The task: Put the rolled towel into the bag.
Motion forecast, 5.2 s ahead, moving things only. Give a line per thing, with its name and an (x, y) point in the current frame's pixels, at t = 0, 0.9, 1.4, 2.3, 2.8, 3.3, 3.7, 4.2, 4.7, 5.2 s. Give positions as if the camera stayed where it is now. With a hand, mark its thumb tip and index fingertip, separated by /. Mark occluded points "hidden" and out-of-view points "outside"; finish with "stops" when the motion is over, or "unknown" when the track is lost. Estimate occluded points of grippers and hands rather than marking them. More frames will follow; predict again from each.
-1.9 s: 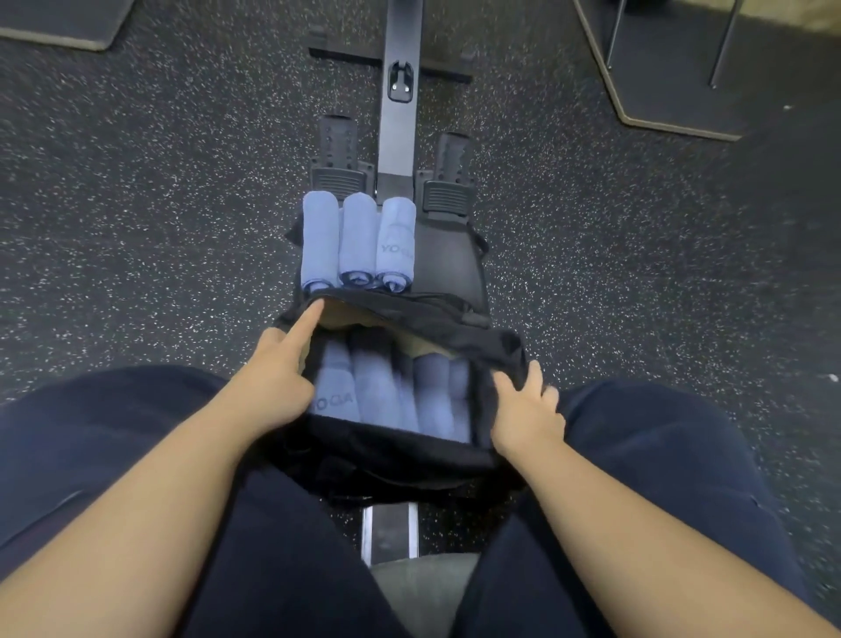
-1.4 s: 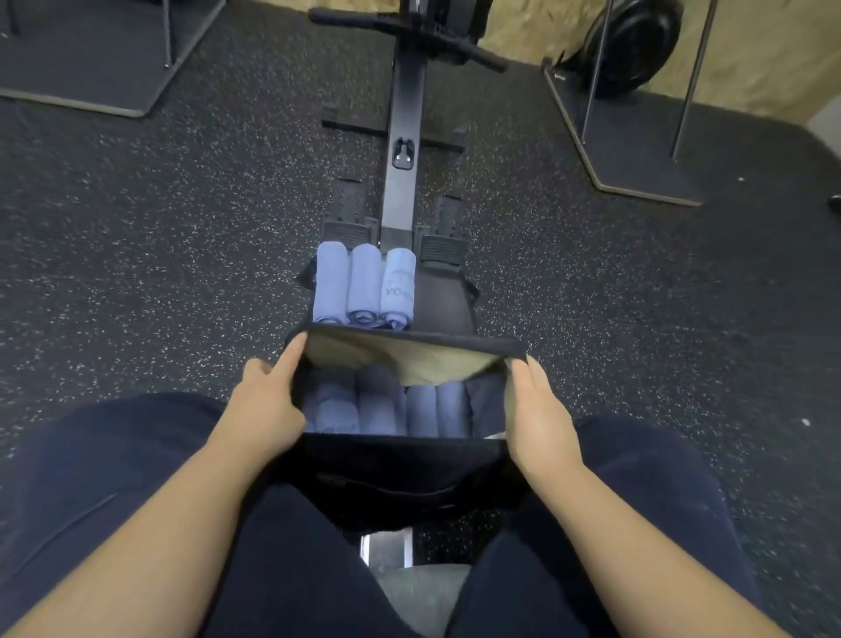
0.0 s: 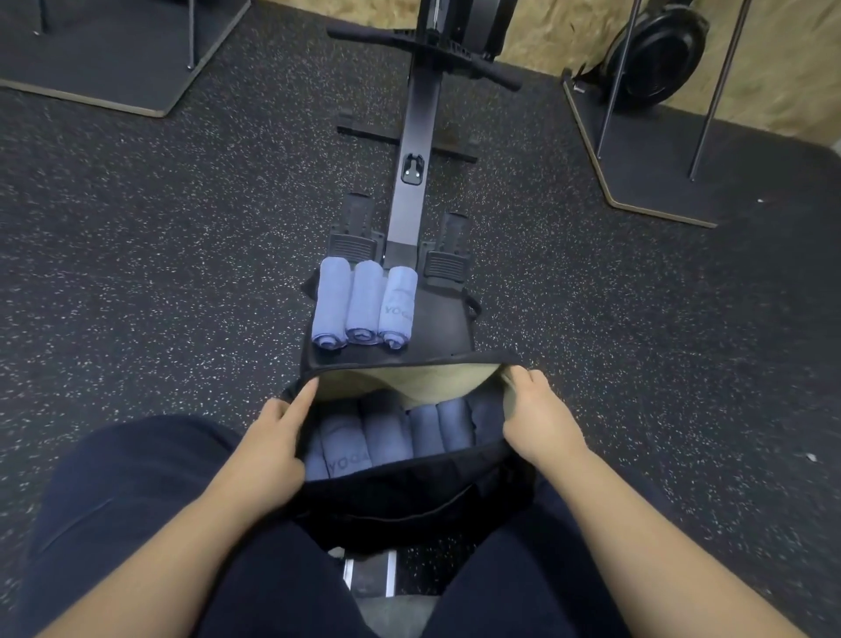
black duffel bag: (410, 450) (392, 425) (383, 419) (372, 407) (394, 420) (402, 433) (413, 451) (417, 449) (414, 447) (409, 442)
pair of rolled blue towels: (381, 305) (381, 305) (382, 299) (396, 303) (417, 293) (454, 311) (422, 351) (385, 389) (419, 417) (391, 410)
left hand: (284, 457)/(310, 370) (304, 447)/(312, 356) (306, 424)/(314, 343) (307, 424)/(317, 338) (309, 424)/(326, 346) (373, 462)/(360, 454) (364, 485)/(406, 464) (334, 441)/(352, 402) (345, 409)/(338, 370) (325, 407)/(323, 349)
right hand: (520, 410)/(508, 371) (371, 310)/(383, 315) (358, 317)/(384, 293) (369, 317)/(396, 303) (397, 303)/(418, 287) (430, 342)/(465, 308) (400, 388)/(432, 349) (369, 440)/(390, 394) (408, 467)/(425, 424) (375, 461)/(396, 419)

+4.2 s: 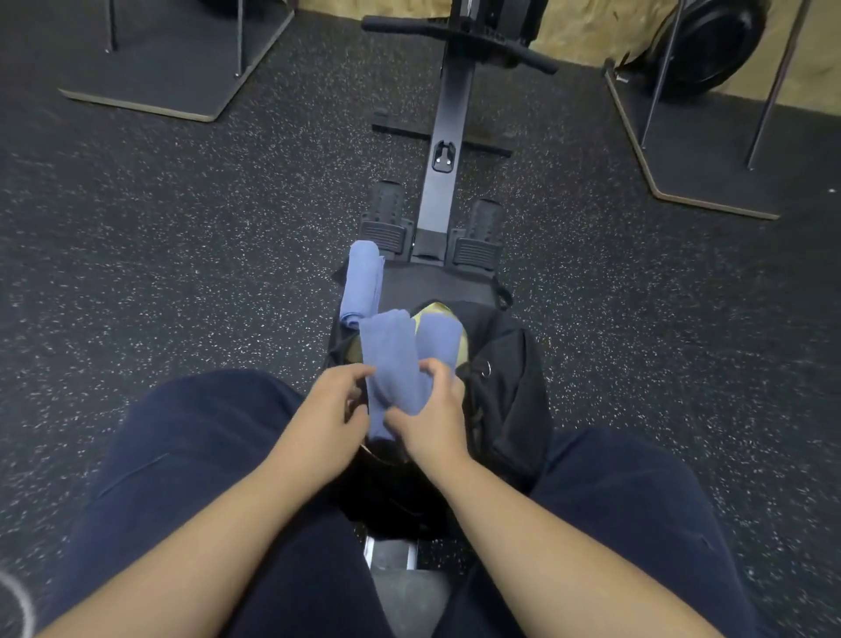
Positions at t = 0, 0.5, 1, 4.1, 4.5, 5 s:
pair of rolled blue towels: (410, 366) (446, 395) (414, 384) hidden hidden hidden
left hand: (356, 409)/(376, 371) (369, 381)/(364, 343) (350, 378)/(349, 322) (567, 402)/(583, 373) (575, 391)/(615, 357) (564, 346)/(609, 319)
right hand: (391, 411)/(414, 366) (431, 441)/(450, 399) (398, 434)/(420, 394) unknown

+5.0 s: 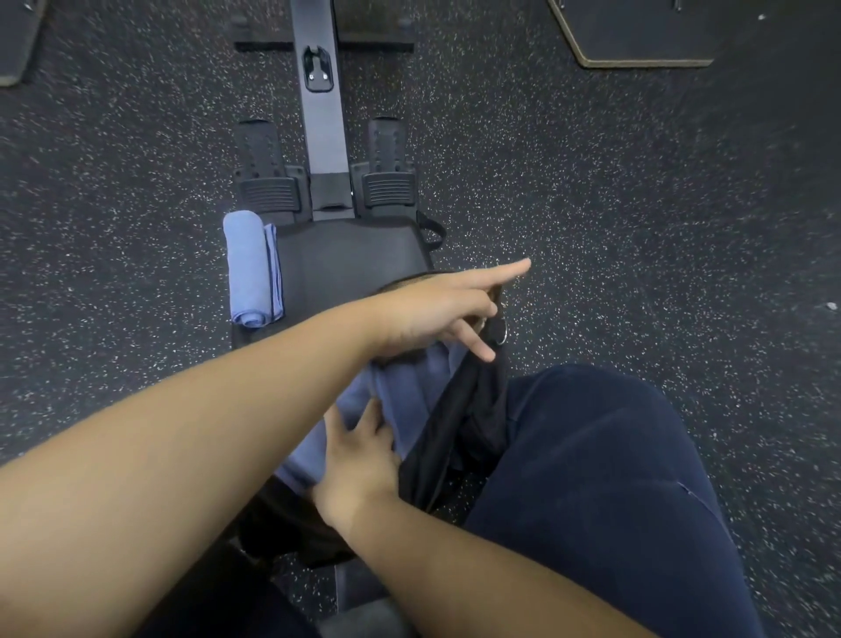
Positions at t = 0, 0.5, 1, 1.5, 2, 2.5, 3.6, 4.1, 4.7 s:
black duffel bag: (381, 421) (375, 412) (370, 417) (372, 421) (371, 424) (385, 432) (372, 420) (361, 416) (341, 420)
pair of rolled blue towels: hidden (344, 395) (410, 354) (412, 367) (399, 398) (390, 395) stops
left hand: (490, 306)/(536, 260) (305, 386)/(334, 357) (266, 441)/(279, 362) (280, 448)/(267, 357) (294, 446)/(284, 353) (287, 444)/(279, 356) (224, 453)/(248, 349) (243, 449)/(259, 342) (247, 444)/(234, 353)

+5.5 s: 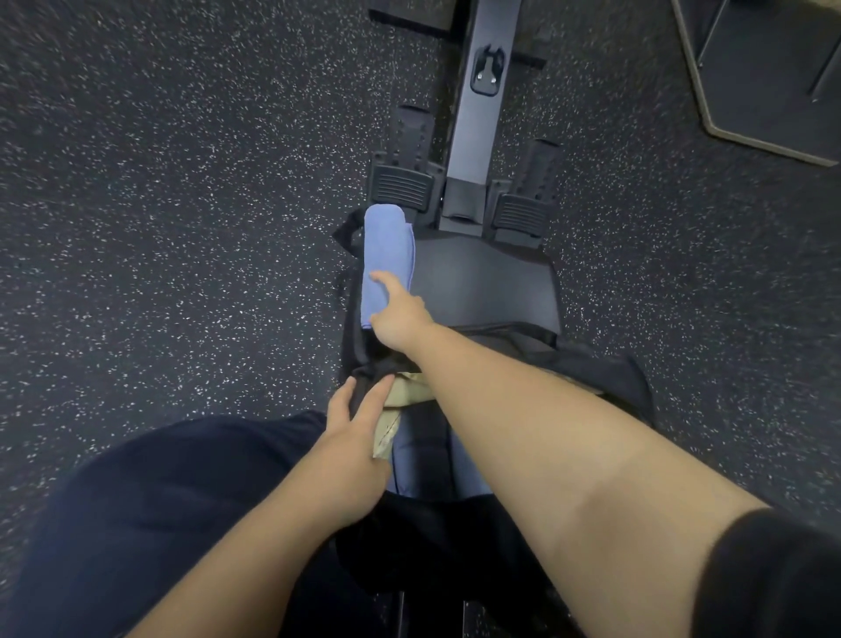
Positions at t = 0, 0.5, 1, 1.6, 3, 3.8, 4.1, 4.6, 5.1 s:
black duffel bag: (467, 474) (492, 475) (492, 475) (503, 482) (505, 530) (564, 506) (598, 385) (536, 244) (513, 249)
rolled blue towel: (386, 266) (417, 233) (454, 397) (481, 390) (432, 217) stops
left hand: (373, 456)/(390, 369) (389, 390)/(419, 357) (485, 441)/(491, 353) (389, 495)/(387, 414) (359, 537)/(388, 420) (350, 475)/(387, 324) (400, 313)/(437, 161) (385, 182)/(416, 93) (503, 263)/(501, 200)
right hand: (380, 317)/(371, 276) (426, 303)/(418, 254) (474, 514)/(482, 461) (481, 460)/(510, 437) (634, 527)/(653, 463) (813, 501)/(812, 405) (818, 366)/outside (695, 256)/(695, 153) (649, 265)/(665, 155)

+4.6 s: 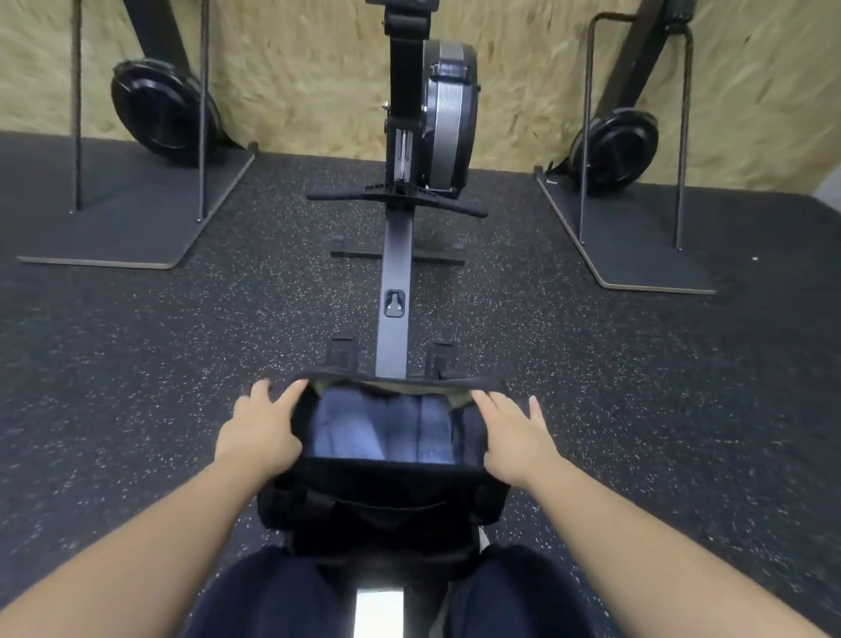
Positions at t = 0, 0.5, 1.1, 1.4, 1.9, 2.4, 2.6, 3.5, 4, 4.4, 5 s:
black duffel bag: (388, 454) (387, 451) (384, 451) (384, 452) (388, 449) (389, 456) (389, 452) (367, 448) (371, 453) (376, 455) (384, 455)
left hand: (279, 437)/(300, 377) (386, 461)/(383, 413) (434, 461)/(434, 425) (435, 468)/(438, 434) (358, 450)/(366, 443) (306, 448)/(307, 433) (303, 445)/(300, 434) (250, 447)/(248, 434) (246, 451)/(219, 453) (245, 450)/(228, 452) (382, 442)/(392, 420)
right hand: (493, 445)/(476, 380) (485, 447)/(469, 377) (480, 437)/(456, 375) (487, 444)/(455, 386) (440, 479)/(413, 424) (354, 472)/(332, 427) (314, 455)/(306, 426) (247, 429)/(256, 421) (294, 425)/(289, 422) (404, 450)/(404, 451) (389, 456)/(389, 456)

